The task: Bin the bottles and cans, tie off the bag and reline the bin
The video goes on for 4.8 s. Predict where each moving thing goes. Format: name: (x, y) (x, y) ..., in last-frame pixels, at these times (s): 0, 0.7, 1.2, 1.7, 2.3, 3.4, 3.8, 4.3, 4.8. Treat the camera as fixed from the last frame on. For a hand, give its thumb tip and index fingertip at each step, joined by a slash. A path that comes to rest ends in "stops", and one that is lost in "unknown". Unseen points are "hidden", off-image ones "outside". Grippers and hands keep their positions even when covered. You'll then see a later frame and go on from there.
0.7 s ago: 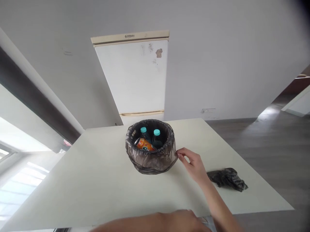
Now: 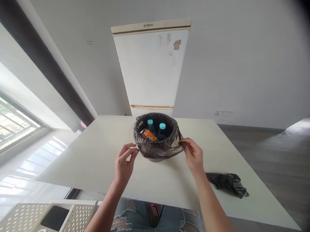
black trash bag with bottles and cans: (157, 142) (157, 134) (155, 127) (154, 123) (154, 125) (157, 130) (155, 130) (156, 129) (154, 131)
left hand: (134, 151)/(136, 151) (130, 134)/(132, 134) (121, 134)/(134, 131) (123, 116)/(125, 114) (127, 124)/(131, 120) (160, 122)/(160, 120) (156, 118)/(157, 118) (158, 121)/(158, 120) (155, 116)/(155, 120)
right hand: (185, 144)/(180, 144) (198, 118)/(197, 120) (180, 133)/(181, 126) (186, 124)/(189, 122) (179, 125)/(177, 122) (159, 114)/(161, 112) (155, 124)/(157, 118) (161, 116)/(162, 118) (157, 124)/(159, 122)

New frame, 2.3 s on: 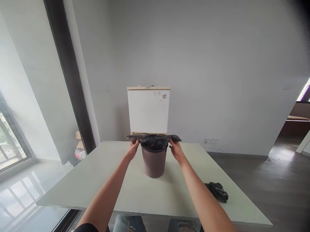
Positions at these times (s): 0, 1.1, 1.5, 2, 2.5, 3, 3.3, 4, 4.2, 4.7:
left hand: (138, 138)/(139, 137) (158, 136)/(158, 135) (156, 134)/(157, 134) (157, 135)/(157, 135) (155, 134)/(155, 137) (155, 135)/(152, 139) (156, 136)/(151, 139) (156, 133)/(155, 137) (153, 130)/(153, 134) (154, 130)/(153, 129)
right hand: (170, 140)/(169, 139) (158, 132)/(159, 132) (155, 138)/(156, 135) (159, 134)/(160, 135) (157, 138)/(158, 137) (159, 138)/(156, 138) (157, 139)/(158, 143) (156, 139)/(155, 137) (158, 136)/(158, 138) (166, 128)/(165, 132)

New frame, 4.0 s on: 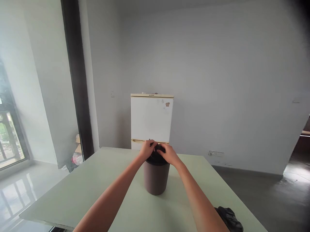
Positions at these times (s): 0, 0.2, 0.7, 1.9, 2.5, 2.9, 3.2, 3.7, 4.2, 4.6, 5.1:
black trash bag with bottles and cans: (156, 156) (156, 153) (159, 152) (156, 156) (156, 153) (156, 154) (158, 157) (166, 127) (235, 177) (235, 196) (216, 195)
empty black trash bag: (229, 218) (229, 218) (229, 218) (229, 218) (229, 218) (229, 218) (229, 218) (229, 218) (214, 212) (176, 208) (163, 199)
left hand: (158, 143)/(156, 147) (155, 139)/(154, 144) (156, 140)/(155, 138) (159, 145)/(154, 151) (151, 143)/(151, 144) (152, 143)/(153, 140) (160, 141)/(159, 136) (165, 169)/(169, 169) outside/(220, 217) (165, 218)/(168, 218) (153, 211)/(157, 212)
right hand: (158, 149)/(157, 147) (160, 146)/(160, 148) (169, 138)/(167, 142) (158, 152)/(158, 151) (163, 153)/(163, 159) (162, 156)/(165, 163) (154, 145)/(156, 150) (198, 105)/(187, 112) outside (290, 194)/(292, 207) (257, 197)/(254, 203)

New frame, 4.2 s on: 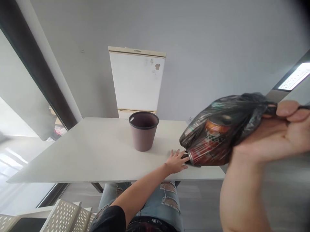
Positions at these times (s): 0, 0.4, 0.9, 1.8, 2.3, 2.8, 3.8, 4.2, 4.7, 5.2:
black trash bag with bottles and cans: (223, 131) (209, 146) (192, 147) (191, 150) stops
empty black trash bag: (186, 157) (158, 159) (149, 155) (149, 156) (152, 160) (153, 175) (139, 172) (131, 184) (124, 184) (141, 185)
left hand: (188, 168)/(190, 160) (150, 166)/(153, 165) (141, 163)/(144, 163) (146, 164)/(144, 162) (144, 159)/(143, 164) (131, 147)/(129, 149) (124, 154)/(123, 150) (122, 155)/(121, 152) (123, 157)/(122, 154) (124, 153)/(124, 157)
right hand: outside/(290, 124) (245, 141)/(244, 148) (219, 145)/(215, 149) (217, 157)/(214, 158) (177, 168)/(179, 158) (166, 166)/(165, 164) (163, 170)/(171, 158) (159, 166)/(157, 168) (151, 169)/(151, 170) (162, 160)/(160, 162)

